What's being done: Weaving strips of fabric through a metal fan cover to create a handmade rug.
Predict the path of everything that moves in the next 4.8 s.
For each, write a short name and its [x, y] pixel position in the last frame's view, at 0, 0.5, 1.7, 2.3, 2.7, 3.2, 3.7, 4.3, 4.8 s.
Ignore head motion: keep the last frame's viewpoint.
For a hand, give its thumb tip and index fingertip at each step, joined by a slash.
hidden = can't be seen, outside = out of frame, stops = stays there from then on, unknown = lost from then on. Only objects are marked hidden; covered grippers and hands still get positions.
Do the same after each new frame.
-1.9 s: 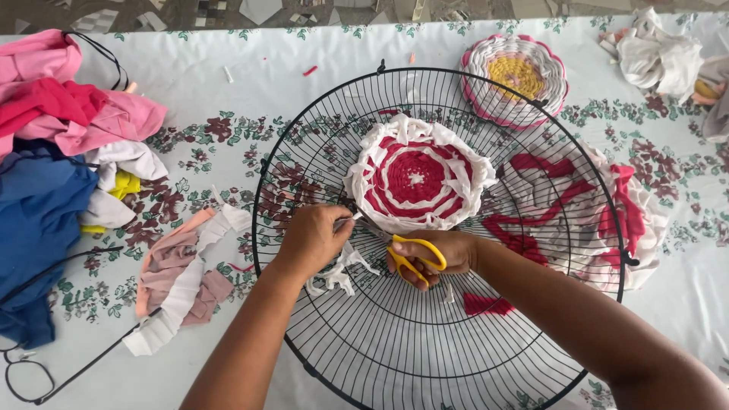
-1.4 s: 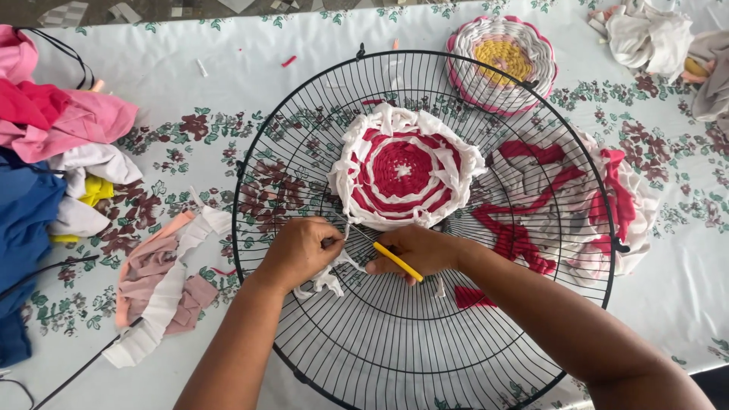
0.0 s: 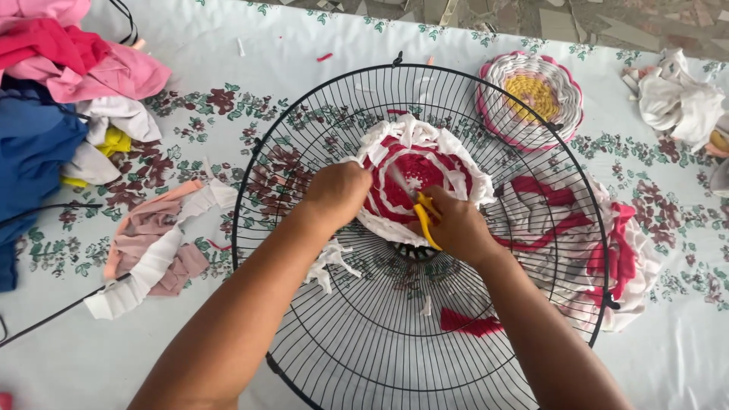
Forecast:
yellow-handled scissors: [420, 205] [424, 204] [385, 240] [395, 237] [398, 248] [397, 250] [392, 250] [358, 224] [355, 216]
red and white woven rug: [418, 181] [421, 176] [429, 174] [429, 174] [427, 172] [430, 172] [429, 171] [420, 175] [420, 175]
left hand: [356, 184]/[357, 189] [335, 201]/[336, 198] [349, 240]/[344, 248] [336, 233]/[335, 239] [357, 163]/[373, 169] [349, 184]/[356, 177] [335, 164]/[344, 159] [325, 184]/[328, 179] [325, 190]/[331, 182]
right hand: [419, 221]/[422, 194] [413, 228]/[423, 197] [371, 250]/[383, 260] [388, 225]/[385, 253] [397, 230]/[387, 267] [392, 237]/[383, 270] [385, 232]/[379, 263] [343, 216]/[345, 239] [337, 217]/[346, 232]

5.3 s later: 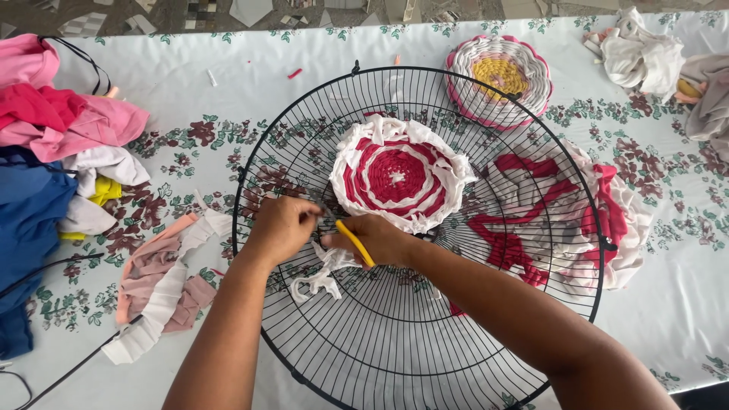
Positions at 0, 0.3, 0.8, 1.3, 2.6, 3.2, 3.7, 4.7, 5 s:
yellow-handled scissors: [345, 232] [404, 192] [446, 174] [417, 148] [408, 250] [391, 247] [388, 251] [389, 252] [362, 248]
red and white woven rug: [399, 175] [399, 175] [391, 177] [390, 165] [384, 168] stops
left hand: [309, 221]/[322, 215] [323, 224]/[319, 228] [355, 175]/[346, 161] [348, 216]/[333, 206] [341, 235]/[341, 235] [349, 242]/[349, 241] [344, 248]/[349, 250] [319, 233]/[321, 235] [322, 240]/[324, 241]
right hand: [327, 241]/[345, 250] [397, 185]/[415, 158] [444, 174]/[449, 160] [415, 160]/[420, 132] [403, 267]/[418, 268] [381, 263]/[398, 263] [383, 268]/[397, 269] [378, 264]/[390, 275] [350, 259]/[365, 268]

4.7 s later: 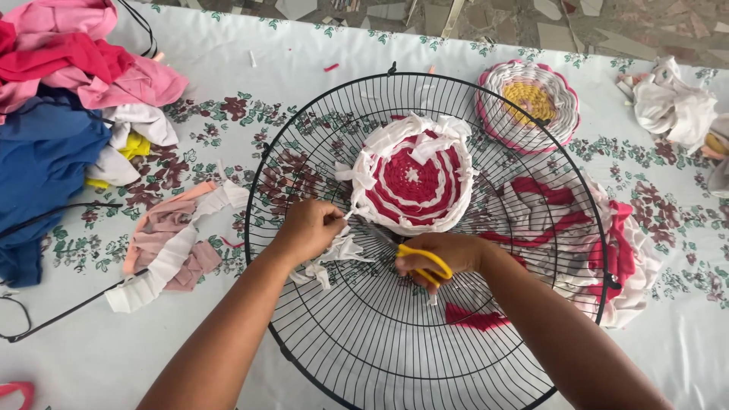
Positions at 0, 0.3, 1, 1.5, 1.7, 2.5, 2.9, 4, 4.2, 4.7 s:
yellow-handled scissors: [409, 253] [384, 245] [414, 236] [436, 207] [469, 185] [400, 246] [408, 245] [422, 217] [416, 224] [397, 236]
red and white woven rug: [412, 174] [412, 174] [412, 174] [421, 178] [433, 168] stops
left hand: [342, 224]/[343, 226] [344, 231]/[345, 233] [342, 271]/[340, 280] [372, 192]/[370, 184] [351, 192]/[352, 189] [338, 235]/[353, 235] [339, 246]/[354, 246] [374, 187]/[373, 184] [353, 183]/[352, 186] [348, 192]/[351, 191]
right hand: [397, 262]/[406, 276] [371, 253]/[383, 264] [397, 257]/[403, 235] [443, 225]/[444, 186] [479, 206]/[477, 170] [384, 261]/[399, 260] [393, 259]/[410, 260] [407, 218]/[399, 215] [403, 230]/[398, 202] [385, 238]/[390, 252]

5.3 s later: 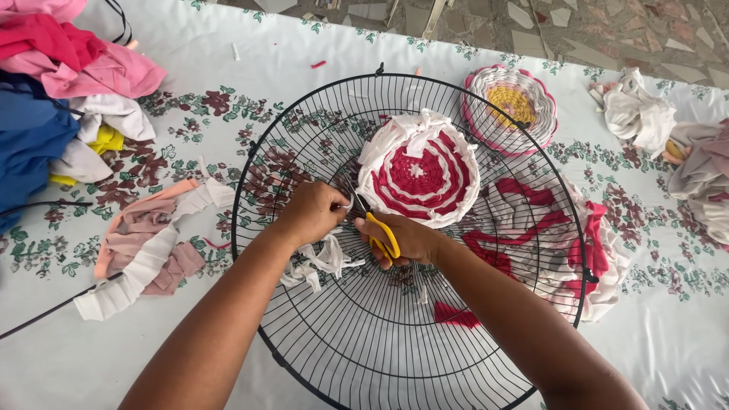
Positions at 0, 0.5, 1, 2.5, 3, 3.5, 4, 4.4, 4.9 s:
yellow-handled scissors: [374, 224] [435, 197] [452, 178] [395, 250] [440, 193] [442, 178] [385, 240] [380, 261] [387, 255]
red and white woven rug: [417, 170] [420, 172] [419, 172] [432, 178] [426, 181] [427, 167] [419, 182] [415, 188] [415, 188]
left hand: [342, 214]/[345, 212] [364, 178]/[361, 174] [365, 203]/[359, 197] [328, 265]/[339, 269] [376, 177]/[396, 168] [327, 208]/[330, 207] [330, 210]/[336, 210] [320, 215]/[324, 219] [316, 219]/[321, 225]
right hand: [361, 221]/[367, 241] [415, 206]/[424, 200] [455, 194]/[456, 163] [382, 262]/[397, 270] [417, 202]/[425, 192] [447, 196]/[453, 160] [373, 268]/[377, 234] [373, 283]/[373, 248] [384, 276]/[385, 244]

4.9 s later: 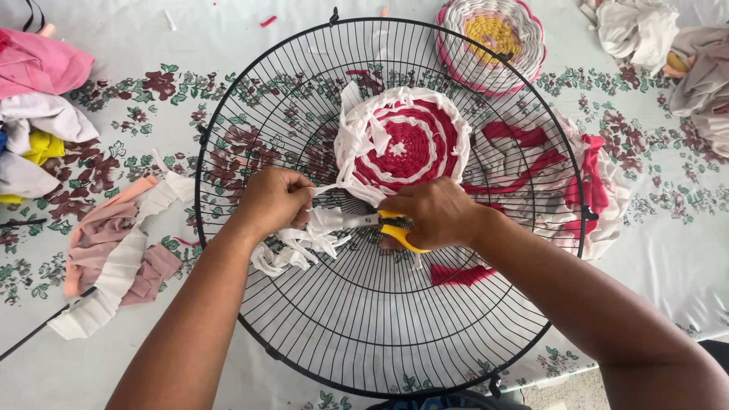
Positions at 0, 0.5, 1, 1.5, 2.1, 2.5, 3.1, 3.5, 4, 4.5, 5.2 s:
yellow-handled scissors: [384, 221] [372, 216] [372, 219] [398, 210] [407, 141] [413, 146] [379, 207] [378, 208] [386, 217] [427, 150] [397, 169]
red and white woven rug: [401, 147] [401, 147] [401, 147] [401, 147] [403, 145] [409, 123] [414, 122] [414, 122] [414, 122] [420, 124] [408, 122]
left hand: [305, 194]/[312, 200] [317, 215]/[327, 219] [321, 222]/[329, 221] [318, 189]/[326, 188] [315, 178]/[325, 176] [307, 207]/[318, 195] [313, 212]/[331, 204] [313, 217]/[333, 209] [305, 225]/[302, 238] [387, 132]/[383, 139] [326, 141]/[326, 130]
right hand: [384, 243]/[380, 210] [364, 228]/[376, 236] [360, 233]/[377, 239] [402, 211]/[409, 195] [416, 166]/[418, 129] [413, 172]/[413, 138] [365, 222]/[383, 228] [365, 223]/[385, 230] [374, 239]/[393, 234] [405, 166]/[417, 151] [380, 185]/[382, 175]

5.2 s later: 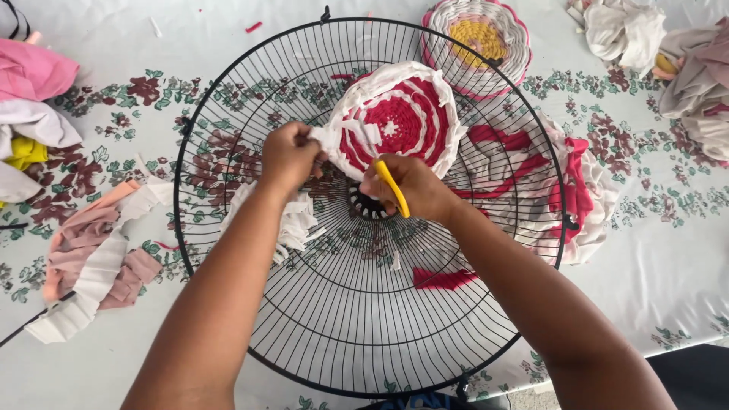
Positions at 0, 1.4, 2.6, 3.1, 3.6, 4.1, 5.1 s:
yellow-handled scissors: [383, 172] [334, 190] [342, 211] [322, 170] [323, 170] [321, 172] [344, 224]
red and white woven rug: [393, 125] [381, 129] stops
white fabric strip end: [367, 133] [367, 133] [278, 91] [257, 126] [268, 147] [264, 148] [285, 90]
left hand: [314, 144]/[314, 134] [297, 172]/[299, 167] [278, 97]/[277, 91] [274, 142]/[275, 135] [268, 156]/[285, 148] [265, 141]/[273, 131] [316, 103]/[307, 84]
right hand: [366, 188]/[368, 177] [318, 201]/[336, 211] [327, 221]/[344, 232] [305, 157]/[310, 185] [302, 160]/[313, 185] [309, 192]/[323, 194] [341, 188]/[346, 188]

